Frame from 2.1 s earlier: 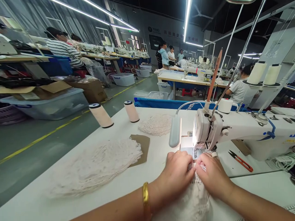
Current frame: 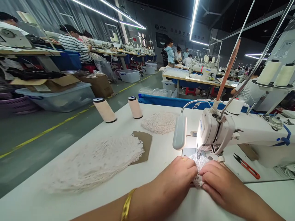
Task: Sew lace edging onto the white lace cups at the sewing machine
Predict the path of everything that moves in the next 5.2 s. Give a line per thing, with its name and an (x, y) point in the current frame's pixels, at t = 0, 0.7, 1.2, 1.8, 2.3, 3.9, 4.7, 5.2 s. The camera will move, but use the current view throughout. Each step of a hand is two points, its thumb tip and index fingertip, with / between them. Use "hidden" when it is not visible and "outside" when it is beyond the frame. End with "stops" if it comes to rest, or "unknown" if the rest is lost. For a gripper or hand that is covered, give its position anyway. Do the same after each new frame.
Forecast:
white lace cup piece: (198, 169) (199, 161) (201, 168) (199, 159) (201, 161) (195, 150) (195, 146) (193, 179)
left hand: (189, 180)/(189, 186) (198, 172)/(195, 172) (199, 181)/(196, 192) (197, 171)/(198, 180) (201, 159)/(194, 170) (193, 165)/(191, 173) (194, 159)/(193, 166) (192, 164)/(190, 170)
right hand: (203, 186)/(203, 187) (209, 159)/(206, 165) (202, 182)/(207, 190) (204, 169)/(207, 179) (206, 163)/(200, 162) (211, 169)/(198, 166) (209, 165)/(199, 159) (209, 174)/(200, 177)

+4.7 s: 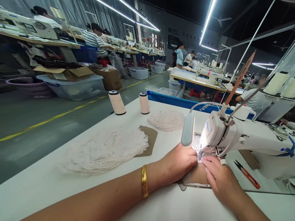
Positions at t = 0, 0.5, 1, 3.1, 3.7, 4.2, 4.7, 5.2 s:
white lace cup piece: (197, 147) (193, 179) (200, 181) (197, 150) (196, 143) (175, 183) (177, 183) (189, 185)
left hand: (195, 160)/(194, 166) (194, 164)/(191, 170) (196, 175)/(195, 178) unknown
right hand: (210, 168)/(200, 160) (209, 177)/(200, 178) (211, 177)/(202, 181) (214, 172)/(201, 164) (212, 171)/(199, 166) (193, 183)/(184, 180) (189, 182)/(195, 179) (199, 172)/(200, 175)

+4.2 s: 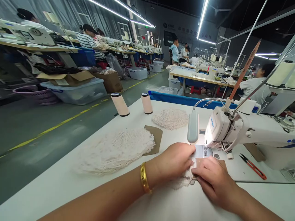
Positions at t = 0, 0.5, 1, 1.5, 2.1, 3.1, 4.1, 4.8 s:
white lace cup piece: (183, 177) (185, 177) (197, 178) (196, 177) (201, 176) (201, 180) (202, 173) (202, 168)
left hand: (187, 159)/(188, 161) (194, 157)/(192, 158) (201, 163)/(199, 163) (208, 166)/(201, 169) (206, 163)/(201, 172) (203, 160)/(198, 167) (204, 162)/(204, 168) (204, 159)/(202, 167)
right hand: (201, 176)/(192, 174) (197, 176)/(202, 172) (205, 166)/(207, 169) (202, 173)/(208, 169) (210, 163)/(209, 166) (210, 162)/(212, 168) (214, 162)/(208, 166) (214, 160)/(207, 161)

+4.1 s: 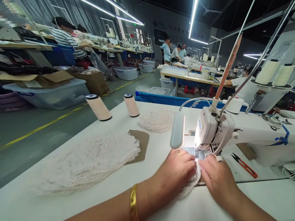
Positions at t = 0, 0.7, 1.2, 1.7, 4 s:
white lace cup piece: (193, 178) (193, 173) (192, 165) (193, 158) (192, 144)
left hand: (195, 167)/(195, 173) (195, 164)/(194, 171) (192, 182)/(189, 177) (187, 162)/(191, 163) unknown
right hand: (206, 165)/(200, 170) (206, 163)/(199, 165) (202, 168)/(197, 167) (202, 159)/(200, 165) (204, 164)/(197, 163)

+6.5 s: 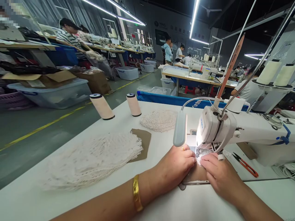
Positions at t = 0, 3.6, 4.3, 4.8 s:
white lace cup piece: hidden (109, 164) (196, 195) (200, 195)
left hand: (194, 161)/(197, 165) (124, 157)/(124, 163) (198, 179)/(190, 178) (202, 170)/(197, 178)
right hand: (211, 169)/(199, 167) (207, 170)/(199, 167) (197, 185)/(194, 170) (202, 172)/(203, 173)

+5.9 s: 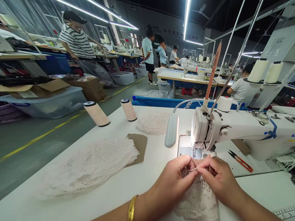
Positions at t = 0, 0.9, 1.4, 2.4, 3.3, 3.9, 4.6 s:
white lace cup piece: (197, 195) (195, 207) (195, 191) (199, 184) (195, 177) (196, 159) (195, 163)
left hand: (199, 170)/(192, 177) (204, 187)/(201, 194) (193, 164)/(192, 172) (192, 169)/(193, 167) (186, 205)/(188, 186) (189, 165)/(195, 166) (190, 172)/(185, 177)
right hand: (200, 167)/(199, 174) (198, 184)/(203, 191) (200, 162)/(199, 164) (203, 161)/(196, 161) (197, 194)/(197, 178) (204, 157)/(199, 158) (206, 157)/(202, 160)

